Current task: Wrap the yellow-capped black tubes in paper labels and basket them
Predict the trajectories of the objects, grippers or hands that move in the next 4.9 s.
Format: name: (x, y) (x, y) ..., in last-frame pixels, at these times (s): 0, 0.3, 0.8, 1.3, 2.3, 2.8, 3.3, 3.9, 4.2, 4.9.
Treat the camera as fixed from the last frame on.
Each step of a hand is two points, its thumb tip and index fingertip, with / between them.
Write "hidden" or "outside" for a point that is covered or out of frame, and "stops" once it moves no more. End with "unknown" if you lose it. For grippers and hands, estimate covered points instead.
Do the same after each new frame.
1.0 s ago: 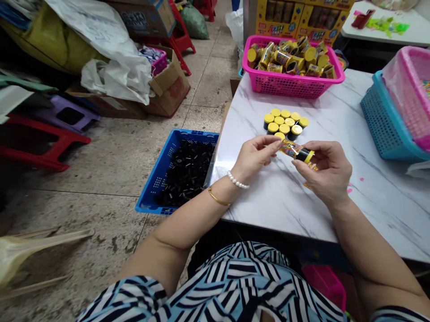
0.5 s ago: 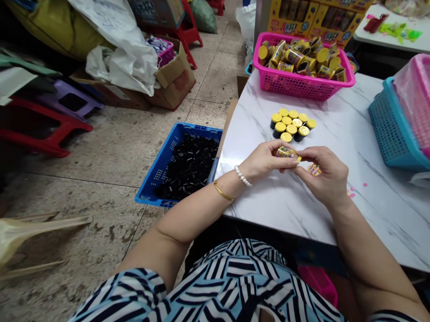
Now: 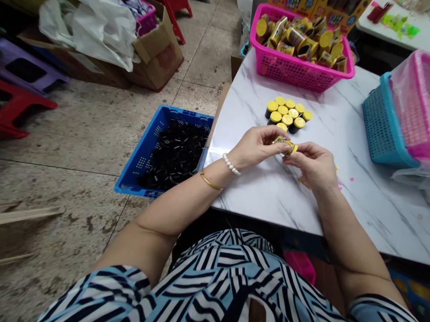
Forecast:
yellow-capped black tube: (287, 147) (286, 147) (284, 148) (285, 156) (318, 12) hidden hidden hidden hidden hidden
yellow printed label: (284, 144) (282, 145) (283, 148) (282, 153) (317, 10) hidden hidden hidden hidden hidden
yellow printed label: hidden hidden hidden hidden hidden (308, 164) (307, 165) (287, 151) (300, 149) (295, 149)
left hand: (296, 150)/(290, 145) (296, 144)/(284, 148) (289, 160)/(291, 147) (297, 139)/(285, 159) (289, 144)/(282, 151) (292, 157)/(286, 163) (304, 156)/(292, 161) (285, 159)/(282, 147) (284, 152)/(280, 146) (295, 154)/(291, 150)
right hand: (287, 156)/(290, 152) (284, 161)/(291, 143) (291, 150)/(286, 157) (288, 158)/(289, 150) (318, 14)/(329, 9) (309, 169)/(311, 164) (308, 165)/(306, 162) (287, 154)/(289, 159) (300, 149)/(298, 155) (296, 150)/(294, 167)

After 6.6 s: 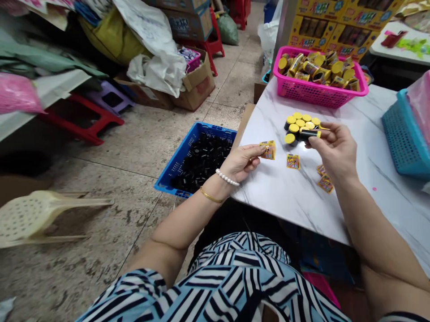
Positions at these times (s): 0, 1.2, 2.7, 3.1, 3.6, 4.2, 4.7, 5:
yellow-capped black tube: (310, 134) (292, 153) (279, 154) (280, 155) (279, 154) (281, 149) (283, 160) (279, 161)
yellow printed label: (267, 150) (280, 150) (276, 153) (278, 155) (277, 152) (280, 148) (282, 159) (277, 160)
left hand: (270, 148)/(266, 150) (290, 150)/(288, 149) (285, 155)/(286, 151) (282, 145)/(283, 153) (283, 154)/(281, 151) (285, 157)/(280, 152) (286, 152)/(282, 153) (284, 149)/(278, 158)
right hand: (309, 137)/(316, 127) (295, 159)/(298, 143) (280, 160)/(287, 154) (283, 159)/(284, 151) (283, 163)/(288, 152) (283, 158)/(288, 151) (287, 150)/(284, 154) (282, 163)/(283, 154)

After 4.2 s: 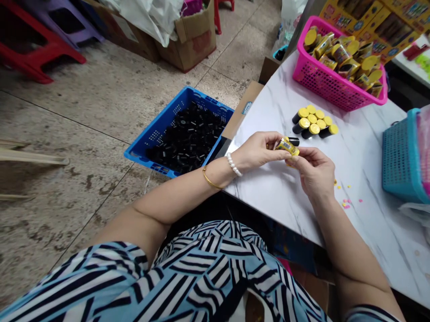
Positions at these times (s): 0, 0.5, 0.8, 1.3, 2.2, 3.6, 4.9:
yellow-capped black tube: (290, 148) (289, 160) (284, 160) (281, 155) (300, 86) hidden hidden
yellow printed label: (288, 146) (288, 159) (283, 158) (280, 151) (298, 85) hidden hidden
yellow printed label: (291, 163) (291, 163) (291, 163) (291, 163) (291, 163) (292, 158) (276, 164)
left hand: (293, 158)/(287, 150) (298, 154)/(291, 152) (296, 149)/(283, 157) (296, 145)/(280, 156) (282, 122)/(277, 134) (293, 160)/(285, 159) (277, 165)/(274, 163)
right hand: (289, 158)/(295, 151) (295, 149)/(290, 153) (287, 163)/(291, 154) (284, 160)/(289, 148) (294, 92)/(302, 81) (297, 158)/(297, 162) (276, 169)/(277, 173)

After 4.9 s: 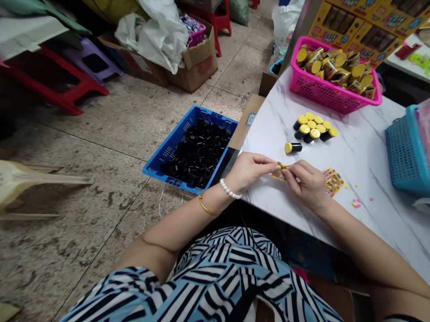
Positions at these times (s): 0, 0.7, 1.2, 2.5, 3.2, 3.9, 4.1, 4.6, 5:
yellow-capped black tube: (294, 148) (299, 151) (295, 160) (310, 157) (302, 157) (296, 156) (293, 158) (296, 158) (298, 156)
yellow printed label: (282, 167) (274, 158) (287, 154) (299, 156) (299, 153) (295, 154) (292, 156) (294, 156) (297, 154)
left hand: (283, 168)/(280, 167) (274, 155)/(274, 156) (282, 148)/(283, 149) (293, 148)/(293, 154) (302, 156)/(299, 150) (302, 157)/(298, 153) (301, 155)/(293, 154) (303, 164)/(298, 156) (301, 156)/(292, 154)
right hand: (283, 172)/(283, 175) (295, 156)/(294, 138) (294, 163)/(293, 146) (309, 161)/(312, 150) (303, 164)/(307, 150) (297, 165)/(302, 154) (296, 166)/(301, 153) (297, 162)/(298, 162) (298, 163)/(302, 158)

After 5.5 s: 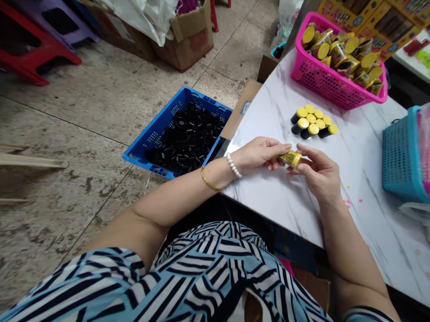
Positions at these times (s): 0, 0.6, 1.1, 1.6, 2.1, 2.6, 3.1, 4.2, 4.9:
yellow-capped black tube: (291, 158) (299, 133) (322, 40) hidden hidden hidden hidden hidden hidden
yellow printed label: (290, 157) (297, 133) (322, 40) hidden hidden hidden hidden hidden hidden
yellow-capped black tube: (330, 131) (330, 131) (330, 131) (330, 131) (330, 131) (330, 131) (330, 131) (330, 131) (327, 147)
yellow printed label: hidden hidden hidden hidden (324, 187) (323, 161) (315, 151) (305, 149) (304, 146)
left hand: (300, 145)/(287, 158) (293, 136)/(287, 150) (296, 145)/(285, 149) (297, 151)/(288, 151) (300, 165)/(291, 166) (333, 156)/(317, 159) (312, 142)/(305, 145) (309, 150)/(303, 152) (301, 141)/(303, 141)
right hand: (294, 166)/(297, 150) (300, 135)/(302, 122) (331, 28)/(330, 28) unknown

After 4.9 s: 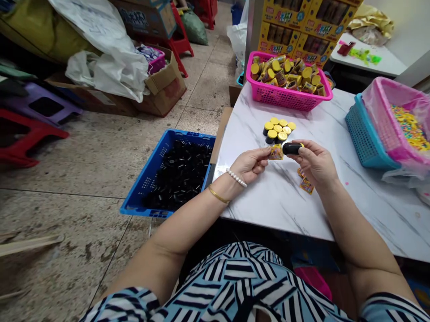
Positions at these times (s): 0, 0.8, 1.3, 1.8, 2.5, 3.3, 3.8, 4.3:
yellow-capped black tube: (293, 148) (289, 156) (280, 160) (281, 157) (279, 158) (279, 164) (304, 113) hidden
yellow printed label: (276, 153) (279, 154) (278, 160) (278, 156) (278, 157) (278, 163) (303, 112) hidden
left hand: (273, 149)/(274, 150) (284, 153)/(280, 148) (287, 163)/(284, 156) (286, 162)/(282, 155) (285, 160)/(280, 157) (288, 150)/(282, 166) (287, 153)/(279, 161) (284, 153)/(276, 154)
right hand: (298, 147)/(295, 142) (286, 163)/(291, 149) (285, 168)/(287, 157) (284, 164)/(287, 159) (282, 163)/(285, 156) (281, 165)/(283, 158) (302, 113)/(305, 113) unknown

